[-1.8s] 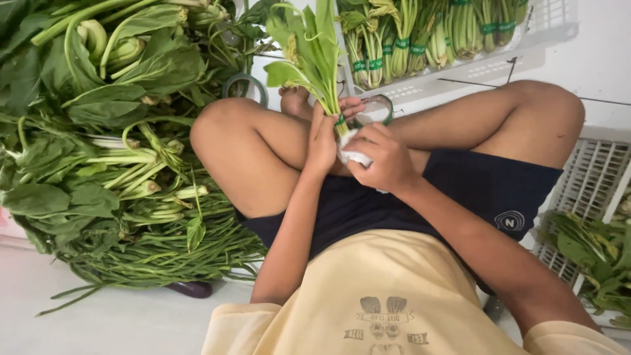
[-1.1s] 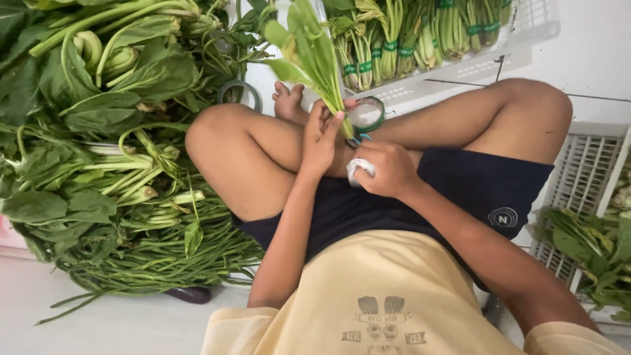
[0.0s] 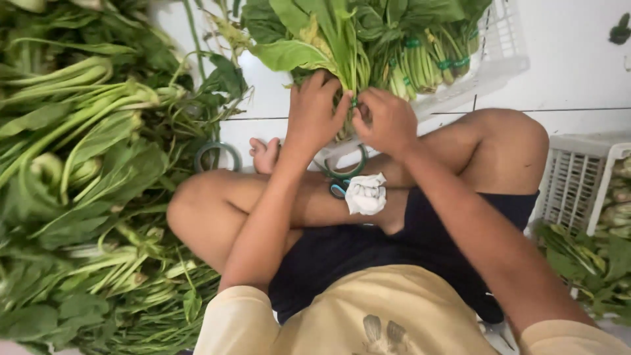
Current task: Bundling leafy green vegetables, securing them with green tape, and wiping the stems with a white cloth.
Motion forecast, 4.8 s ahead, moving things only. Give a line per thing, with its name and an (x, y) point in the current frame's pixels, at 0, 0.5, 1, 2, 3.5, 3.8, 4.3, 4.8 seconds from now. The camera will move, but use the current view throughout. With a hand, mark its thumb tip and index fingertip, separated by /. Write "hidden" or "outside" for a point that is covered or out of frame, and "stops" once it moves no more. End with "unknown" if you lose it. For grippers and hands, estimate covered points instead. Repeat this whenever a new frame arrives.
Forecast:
taped bundle of leafy greens: (345, 59) (346, 70) (345, 67) (349, 67) (341, 78) stops
white cloth: (366, 194) (366, 194) (366, 194) (366, 194) hidden (272, 186) (242, 162) (249, 158)
green printed tape roll: (344, 160) (344, 160) (344, 160) (344, 160) (344, 179) (301, 161) (254, 147) (261, 146)
blue-handled scissors: (338, 185) (338, 185) (338, 185) (338, 185) (335, 189) (296, 163) (221, 133) hidden
left hand: (350, 92)/(338, 95) (341, 84)/(328, 102) (340, 85)/(325, 101) (339, 110)/(330, 116) (290, 158)/(282, 157) (224, 131)/(237, 146) (254, 119)/(247, 123) (247, 111)/(239, 114)
right hand: (354, 112)/(361, 107) (353, 113)/(361, 109) (350, 111)/(357, 98) (355, 108)/(371, 125) (341, 201)/(351, 190) (288, 187)/(300, 157) (263, 158)/(251, 149) (267, 159)/(264, 156)

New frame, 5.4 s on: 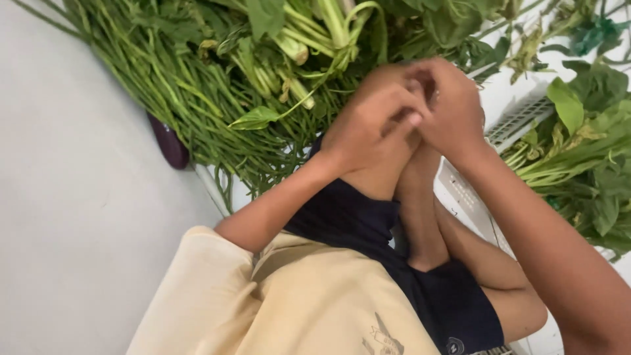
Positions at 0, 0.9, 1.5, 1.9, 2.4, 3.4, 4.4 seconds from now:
untied bunch of leafy greens: (330, 15) (296, 21) (303, 16) (331, 31) (360, 66) (436, 108) (561, 208)
left hand: (415, 123)/(422, 114) (297, 37)/(307, 33) (330, 64)/(325, 53) (297, 28)/outside (268, 23)/(290, 10) (368, 85)/(369, 43) (568, 224)/(578, 233)
right hand: (414, 88)/(411, 76) (311, 81)/(334, 81) (337, 89)/(338, 71) (361, 121)/(355, 88) (424, 181)/(416, 143) (487, 249)/(493, 222) (482, 258)/(544, 226)

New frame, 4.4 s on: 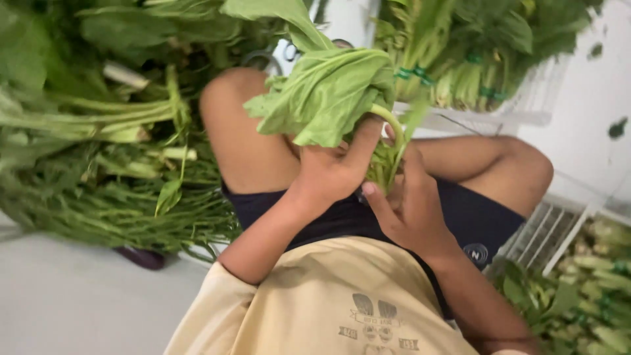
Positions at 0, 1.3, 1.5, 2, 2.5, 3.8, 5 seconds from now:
untied bunch of leafy greens: (360, 113) (472, 154) (468, 156) (464, 156) (453, 115) (407, 89) (413, 91)
left hand: (374, 122)/(385, 123) (466, 153)/(476, 146) (467, 144)/(479, 125) (465, 166)/(469, 181) (528, 172)/(528, 150) (409, 130)/(406, 135) (377, 124)/(373, 110)
right hand: (371, 188)/(395, 128) (482, 192)/(524, 152) (482, 197)/(517, 154) (483, 208)/(514, 160) (435, 205)/(473, 165) (427, 132)/(414, 131) (406, 134)/(401, 120)

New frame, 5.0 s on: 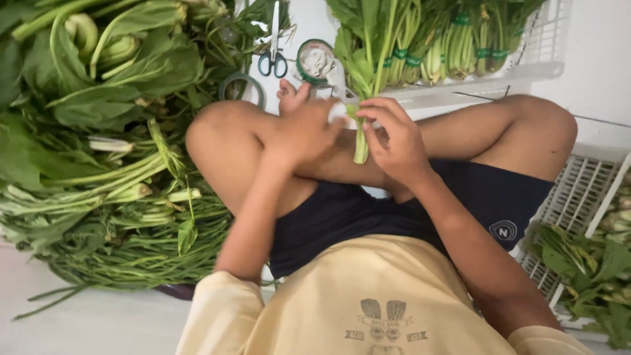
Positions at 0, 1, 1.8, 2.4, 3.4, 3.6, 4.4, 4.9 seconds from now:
white cloth: (317, 61) (321, 51) (324, 90) (321, 105) stops
green printed tape roll: (315, 61) (307, 49) (295, 49) (313, 94) (367, 167) (373, 193) (406, 205) (398, 213)
untied bunch of leafy greens: (368, 74) (361, 103) stops
left hand: (341, 119)/(337, 105) (322, 57)/(297, 59) (298, 31)/(287, 53) (300, 63)/(312, 79) (358, 181)/(355, 152) (362, 205)/(357, 173) (385, 209)/(382, 203) (376, 209)/(382, 200)
right hand: (365, 124)/(354, 112) (322, 106)/(315, 80) (325, 109)/(331, 108) (335, 118)/(337, 73) (392, 183)/(387, 151) (402, 209)/(393, 178) (437, 205)/(404, 207) (424, 217)/(406, 218)

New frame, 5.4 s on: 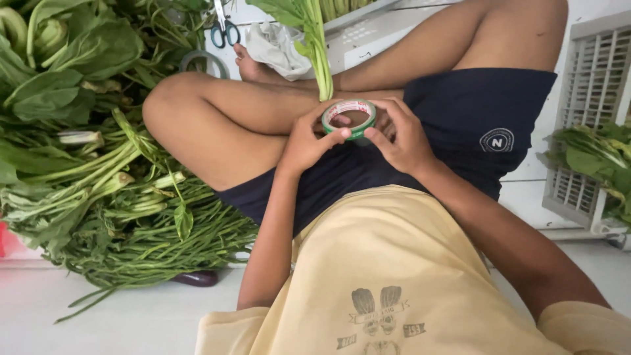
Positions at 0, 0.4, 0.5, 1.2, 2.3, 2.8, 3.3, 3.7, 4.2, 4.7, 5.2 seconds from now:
white cloth: (278, 49) (278, 49) (278, 49) (278, 49) (278, 49) (278, 49) (278, 49) (287, 52) (255, 68) (318, 112) (325, 81)
green printed tape roll: (348, 119) (349, 112) (350, 109) (354, 118) (366, 104) (360, 105) (324, 95) (318, 90) (308, 83) stops
left hand: (347, 134)/(340, 101) (354, 149)/(345, 95) (353, 150)/(344, 94) (355, 154)/(349, 91) (337, 115)/(340, 111) (341, 119)/(336, 118) (252, 70)/(254, 67) (257, 58)/(239, 12) (225, 42)/(203, 32) (262, 46)/(273, 54) (277, 48)/(268, 56)
right hand: (365, 128)/(371, 103) (356, 135)/(368, 101) (351, 136)/(359, 105) (352, 138)/(360, 97) (399, 82)/(381, 111) (374, 96)/(367, 97) (327, 125)/(330, 73) (267, 67)/(266, 52) (275, 55)/(279, 48) (290, 82)/(269, 73) (308, 71)/(307, 35)

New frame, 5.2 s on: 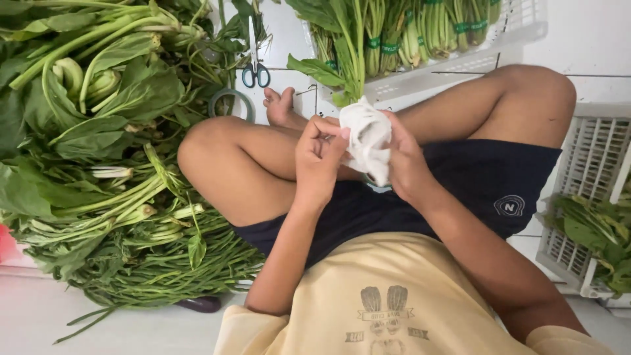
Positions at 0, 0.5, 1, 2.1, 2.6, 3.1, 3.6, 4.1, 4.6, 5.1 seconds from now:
white cloth: (367, 140) (393, 124) (405, 115) (395, 80) (385, 101) (385, 101) (387, 99) (388, 100) (400, 74) (385, 103)
left hand: (346, 130)/(337, 136) (351, 125)/(348, 122) (361, 102)/(351, 107) (349, 106)/(357, 93) (349, 105)/(354, 104) (357, 101)/(355, 101) (353, 101)/(351, 91) (350, 101)/(354, 94) stops
right hand: (368, 148)/(368, 114) (392, 117)/(399, 103) (397, 102)/(408, 93) (383, 85)/(380, 62) (379, 98)/(371, 93) (356, 87)/(357, 75) (362, 85)/(362, 82) (365, 91)/(362, 85) (385, 81)/(396, 48) (371, 100)/(362, 95)

